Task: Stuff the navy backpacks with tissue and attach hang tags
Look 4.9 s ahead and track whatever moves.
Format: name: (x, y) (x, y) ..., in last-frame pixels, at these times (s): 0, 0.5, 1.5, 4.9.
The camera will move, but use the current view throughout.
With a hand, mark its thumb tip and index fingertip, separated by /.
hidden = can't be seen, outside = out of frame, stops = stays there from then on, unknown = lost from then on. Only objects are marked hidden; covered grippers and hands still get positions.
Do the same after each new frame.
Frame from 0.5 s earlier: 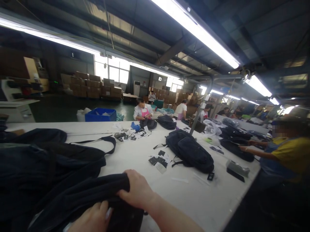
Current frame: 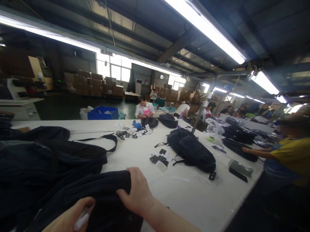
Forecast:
navy backpack: (92, 201) (87, 228) (107, 213) (111, 223)
crumpled white tissue: hidden (67, 229) outside (79, 226)
right hand: (118, 195)/(124, 172) (107, 212)/(104, 208) (125, 185)/(123, 183) (156, 137)/(155, 138)

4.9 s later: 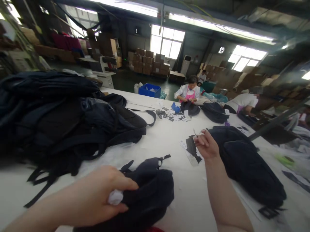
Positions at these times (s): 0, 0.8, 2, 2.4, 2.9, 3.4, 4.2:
navy backpack: (140, 197) outside stops
black and white hang tags with string: (195, 147) (120, 170) (128, 184) (137, 183) (139, 200) (139, 190) (138, 182)
crumpled white tissue: (115, 197) hidden hidden (127, 184) (123, 192) (126, 188) (129, 182)
left hand: (132, 199)/(136, 189) (112, 185)/(120, 175) unknown
right hand: (204, 132)/(202, 133) (148, 166)/(149, 164) (129, 185)/(130, 183) (142, 171)/(140, 177) (149, 157)/(151, 167) (142, 176)/(142, 176) (138, 182)/(137, 176)

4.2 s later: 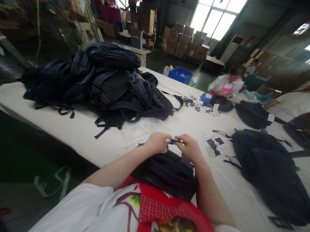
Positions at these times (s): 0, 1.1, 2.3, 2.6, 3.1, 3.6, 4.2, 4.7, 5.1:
navy backpack: (166, 174) (166, 174) (159, 180) (160, 174) (158, 172) (165, 174) (162, 176) stops
black and white hang tags with string: (175, 143) (176, 143) (158, 154) (153, 148) (153, 148) (154, 149) (143, 156) (160, 137) (159, 148)
crumpled white tissue: (167, 141) hidden hidden (135, 173) (143, 175) (143, 177) (136, 187) (120, 181) (126, 174)
left hand: (169, 141)/(172, 140) (172, 143)/(171, 143) (150, 153)/(159, 149) (144, 171)/(148, 170) (157, 178)/(155, 177) (155, 182)/(150, 182) (145, 168)/(142, 183) (134, 169)/(135, 176) (132, 156)/(139, 143)
right hand: (176, 143)/(174, 139) (187, 140)/(187, 125) (160, 188)/(157, 185) (158, 182)/(148, 169) (157, 171)/(157, 166) (166, 158)/(164, 158) (149, 149)/(146, 145) (157, 142)/(158, 138) (164, 149)/(163, 152)

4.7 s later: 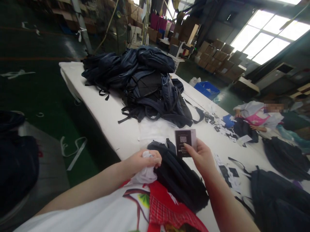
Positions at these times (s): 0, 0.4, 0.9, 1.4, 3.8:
navy backpack: (178, 177) (178, 177) (178, 177) (178, 177) outside
black and white hang tags with string: (186, 143) (186, 152) (183, 147) (178, 145) outside
crumpled white tissue: (147, 168) (155, 163) (154, 152) (154, 158) (171, 153)
left hand: (162, 162)/(158, 169) (163, 149)/(171, 141) (166, 147)/(175, 126) (168, 149)/(182, 132) (179, 140)/(178, 143)
right hand: (183, 146)/(182, 143) (190, 156)/(187, 158) (186, 149)/(181, 149) (173, 144)/(176, 144) (274, 192)/(274, 194)

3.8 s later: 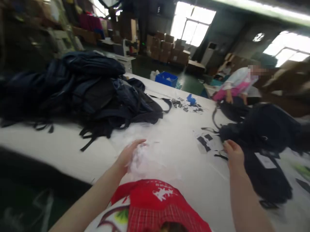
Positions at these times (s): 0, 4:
navy backpack: (269, 128) (229, 128)
navy backpack: (149, 110) (182, 160)
crumpled white tissue: (139, 157) (160, 185)
left hand: (141, 140)/(145, 142) (159, 188)/(164, 186)
right hand: (223, 140)/(225, 141) (210, 167)/(211, 172)

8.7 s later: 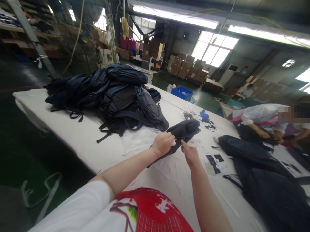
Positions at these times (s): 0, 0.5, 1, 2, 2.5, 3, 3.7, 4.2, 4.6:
navy backpack: (178, 135) (170, 143) (169, 141) (161, 152) (160, 154) (163, 156) (171, 168) (172, 172) (166, 162)
crumpled white tissue: (173, 142) (167, 139) (174, 148) (165, 136) (161, 134) (155, 139) (158, 143) (176, 167) (154, 140)
crumpled white tissue: hidden (181, 144) (180, 141) (185, 147) (195, 146) (195, 159) (176, 179) hidden hidden
left hand: (174, 140)/(174, 141) (174, 141)/(169, 146) (173, 149)/(171, 147) (166, 140)/(166, 128) (170, 142)/(164, 143) (170, 140)/(169, 145) (173, 140)/(172, 145) (192, 172)/(187, 174) (167, 146)/(166, 147)
right hand: (182, 140)/(183, 144) (178, 143)/(182, 139) (180, 146)/(181, 145) (178, 141)/(176, 143) (191, 145)/(188, 148) (190, 152)/(187, 146) (182, 182)/(173, 174) unknown

